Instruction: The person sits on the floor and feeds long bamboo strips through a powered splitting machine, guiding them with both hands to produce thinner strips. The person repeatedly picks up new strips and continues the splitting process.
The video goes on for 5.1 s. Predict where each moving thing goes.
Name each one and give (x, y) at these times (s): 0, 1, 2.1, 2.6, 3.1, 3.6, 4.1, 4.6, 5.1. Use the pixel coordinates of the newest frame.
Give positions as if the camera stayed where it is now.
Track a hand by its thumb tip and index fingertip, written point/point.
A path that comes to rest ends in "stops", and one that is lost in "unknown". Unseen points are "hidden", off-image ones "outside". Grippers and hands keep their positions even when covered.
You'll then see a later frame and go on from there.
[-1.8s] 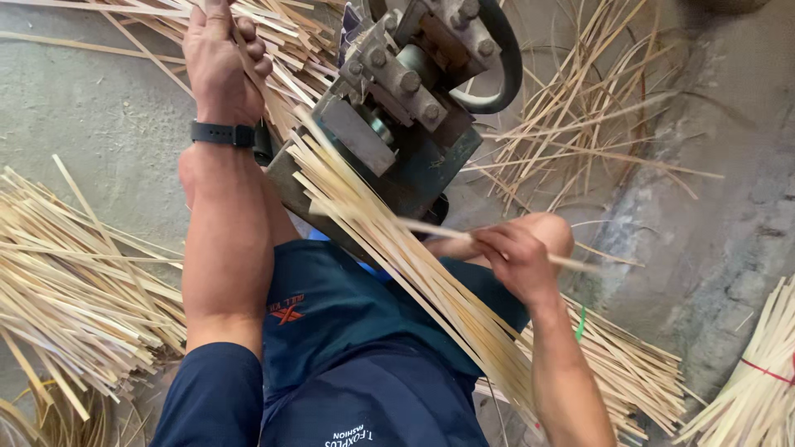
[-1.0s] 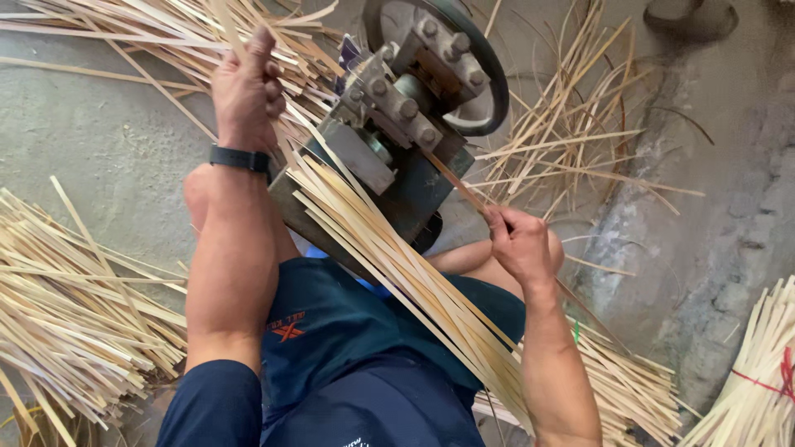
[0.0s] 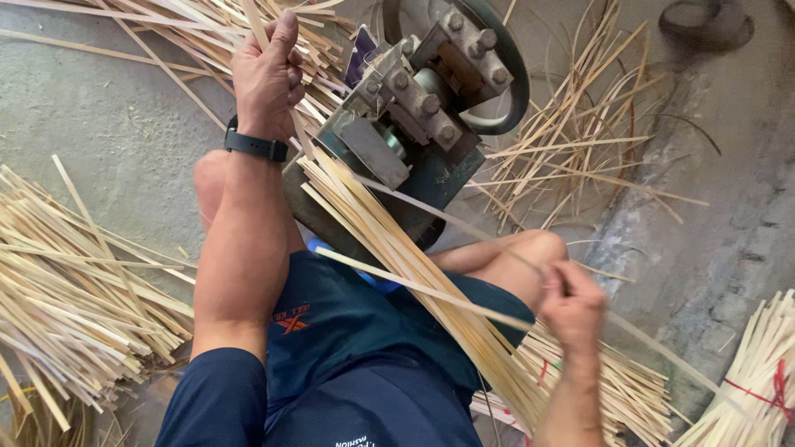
bundle of bamboo strips: (416, 276) (416, 276) (416, 276) (416, 276) (416, 276) (416, 276) (396, 250) (394, 239) (392, 238)
handful of thin bamboo strips: (271, 56) (268, 43) (163, 43) (173, 27) (194, 26) (219, 29) (155, 19) (244, 45) hidden
bamboo strip: (553, 276) (473, 195) hidden hidden hidden hidden hidden hidden hidden
bamboo strip: hidden hidden hidden (584, 277) (563, 257) (479, 185) hidden hidden hidden
left hand: (284, 16)/(290, 30) (305, 22)/(309, 34) (158, 30)/(167, 27) outside/(193, 25) outside/(217, 2) (240, 10)/(253, 21) (177, 13)/(197, 26) (303, 61)/(290, 76) (303, 63)/(301, 68)
right hand: (544, 268)/(540, 262) (512, 239)/(506, 244) (558, 285)/(558, 275) (528, 236)/(536, 223) (526, 227)/(534, 221) (519, 235)/(517, 244) (449, 303)/(451, 297) (451, 295)/(456, 283) (449, 287)/(451, 277)

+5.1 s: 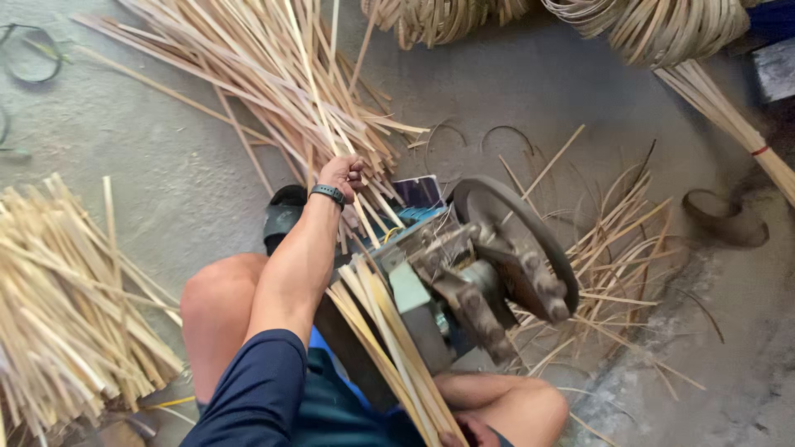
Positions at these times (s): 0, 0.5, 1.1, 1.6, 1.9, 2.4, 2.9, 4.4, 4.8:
bundle of bamboo strips: (395, 354) (402, 372) (411, 417) stops
handful of thin bamboo strips: (320, 112) (281, 206) outside (223, 186) (296, 145) (378, 156) (293, 127) (344, 154) (342, 152)
bamboo strip: hidden hidden (454, 423) outside (527, 405) hidden hidden hidden hidden
bamboo strip: hidden hidden hidden hidden hidden (478, 443) outside hidden hidden
left hand: (361, 149)/(358, 154) (302, 250)/(317, 231) (122, 416)/(155, 359) (264, 208)/(293, 213) (356, 167)/(354, 170) (416, 156)/(415, 160) (296, 96)/(324, 90) (382, 146)/(382, 149) (390, 157)/(387, 154)
right hand: (436, 424)/(439, 408) (435, 420)/(439, 407) outside/(499, 444) outside (526, 411)/(526, 404) (484, 440)/(484, 434) outside outside (542, 423)/(549, 413)

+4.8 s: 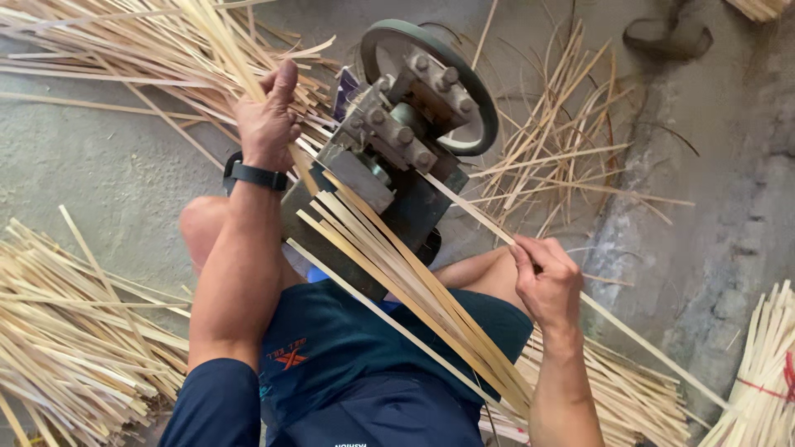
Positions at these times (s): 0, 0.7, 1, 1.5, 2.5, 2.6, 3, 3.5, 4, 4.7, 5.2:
handful of thin bamboo strips: (248, 81) (254, 70) (267, 76) (207, 65) (207, 81) (200, 83) (251, 85) (194, 67) (168, 106) outside (85, 222)
bamboo strip: (565, 286) (541, 268) (466, 209) hidden hidden hidden hidden hidden hidden hidden hidden
bamboo strip: hidden hidden hidden (479, 299) (554, 281) (526, 261) (441, 189) hidden hidden hidden hidden
thin flexible bamboo strip: hidden hidden hidden hidden hidden hidden hidden hidden (218, 65) (445, 106) (408, 32)
left hand: (286, 65)/(292, 73) (299, 66)/(305, 76) (303, 72)/(308, 73) (220, 41)/(235, 36) (205, 44)/(226, 41) (205, 45)/(229, 43) (290, 64)/(291, 70) (207, 47)/(212, 55) (200, 105)/(212, 121) (93, 314)/(120, 299) (193, 272)/(205, 246)
right hand: (512, 242)/(515, 232) (479, 234)/(484, 218) (498, 269)/(498, 261) (474, 297)/(474, 290) (523, 254)/(529, 243) (507, 247)/(513, 240) (494, 258)/(492, 261) (487, 295)/(488, 292) (475, 270)/(486, 240) (656, 151)/(624, 155) (599, 198)/(564, 198)

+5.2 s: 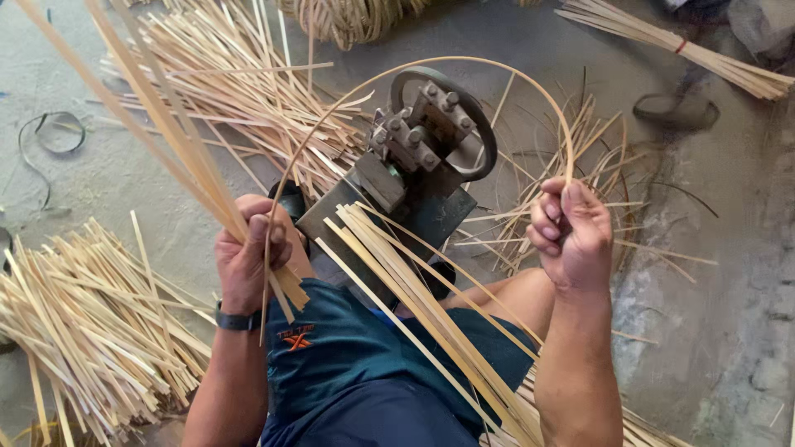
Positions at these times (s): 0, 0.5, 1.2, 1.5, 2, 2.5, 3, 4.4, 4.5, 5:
bundle of bamboo strips: (437, 317) (437, 317) (437, 317) (419, 323) stops
handful of thin bamboo strips: (199, 168) (231, 161) hidden hidden hidden hidden hidden hidden hidden hidden
thin flexible bamboo strip: hidden hidden (494, 314) (503, 314) (594, 302) (512, 241) (513, 252) hidden hidden hidden
bamboo strip: hidden hidden hidden hidden (466, 302) (466, 302) (466, 302) (466, 302) (485, 319) (594, 347)
left hand: (256, 220)/(267, 206) (282, 216)/(296, 208) (542, 271)/(537, 237) (408, 345)/(445, 323) (442, 329)/(440, 292) (345, 240)/(357, 229) (360, 285)/(362, 280) (293, 223)/(308, 211) (321, 227)/(335, 219) (470, 293)/(485, 252)
right hand: (574, 189)/(548, 191) (564, 275)/(542, 254) (466, 303)/(462, 293) (499, 301)/(498, 293) (569, 311)/(555, 296) (614, 287)/(616, 283) (635, 301)/(617, 308) (518, 305)/(518, 298) (482, 316)/(487, 299) (541, 328)/(545, 316)

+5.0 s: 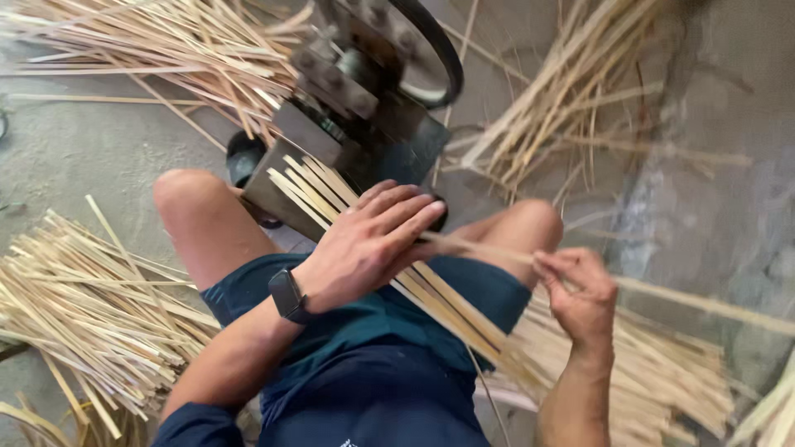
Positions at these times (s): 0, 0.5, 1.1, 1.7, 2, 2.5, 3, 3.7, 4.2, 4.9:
bundle of bamboo strips: (404, 276) (404, 276) (384, 253) (365, 263) (365, 263) (365, 263) (365, 263) (392, 242) (409, 255) (409, 255)
bamboo strip: (596, 276) (629, 166) hidden hidden hidden hidden hidden hidden hidden hidden
bamboo strip: hidden hidden (440, 247) (423, 252) (401, 245) (418, 259) (449, 238) (398, 256) (553, 247) (522, 238)
left hand: (428, 253)/(438, 200) (349, 230)/(336, 209) (387, 253)/(400, 256) (358, 258)/(367, 232) (332, 233)/(342, 209) (312, 224)/(339, 215) (252, 217)/(275, 203) (349, 258)/(361, 239) (313, 215)/(302, 201) (261, 139)/(262, 134)
right hand: (532, 263)/(535, 251) (655, 168)/(648, 159) (450, 261)/(448, 249) (462, 265)/(457, 260) (458, 260)/(460, 255) (460, 257)/(471, 269) (509, 238)/(539, 246) (434, 276)/(428, 259) (540, 243)/(539, 239) (494, 209)/(495, 204)

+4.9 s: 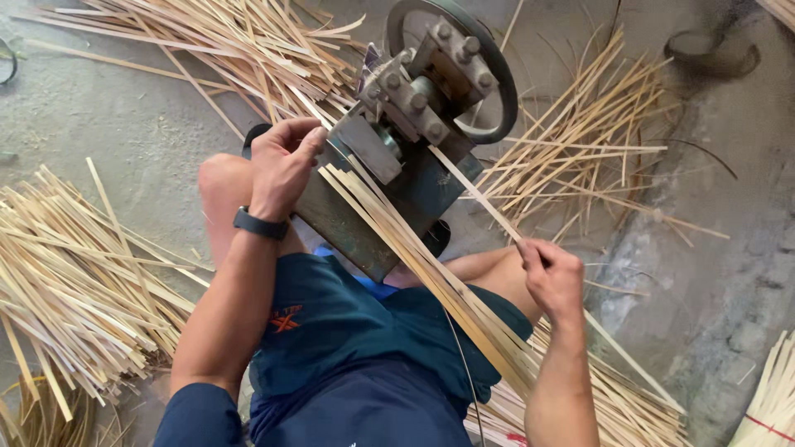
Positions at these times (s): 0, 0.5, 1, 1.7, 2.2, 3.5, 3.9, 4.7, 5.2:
bamboo strip: hidden (596, 272) (473, 195) hidden hidden hidden hidden hidden hidden
bamboo strip: hidden hidden hidden (544, 292) (609, 259) (307, 44) (274, 63) (286, 73) (276, 35)
bamboo strip: hidden hidden hidden hidden hidden (479, 294) (499, 281) (618, 291) (607, 277)
left hand: (320, 132)/(319, 127) (313, 99)/(312, 91) (309, 52)/(309, 52) (322, 63)/(311, 56) (317, 64)/(308, 57) (308, 44)/(320, 38) (255, 29)/(276, 24) (269, 34)/(294, 43) (292, 37)/(305, 44)
right hand: (525, 242)/(524, 237) (562, 240)/(560, 239) (509, 244)/(505, 244) (505, 269)/(508, 265) (582, 248)/(596, 246) (468, 286)/(467, 280) (497, 279)/(499, 273) (584, 262)/(596, 258) (563, 245)/(569, 234)

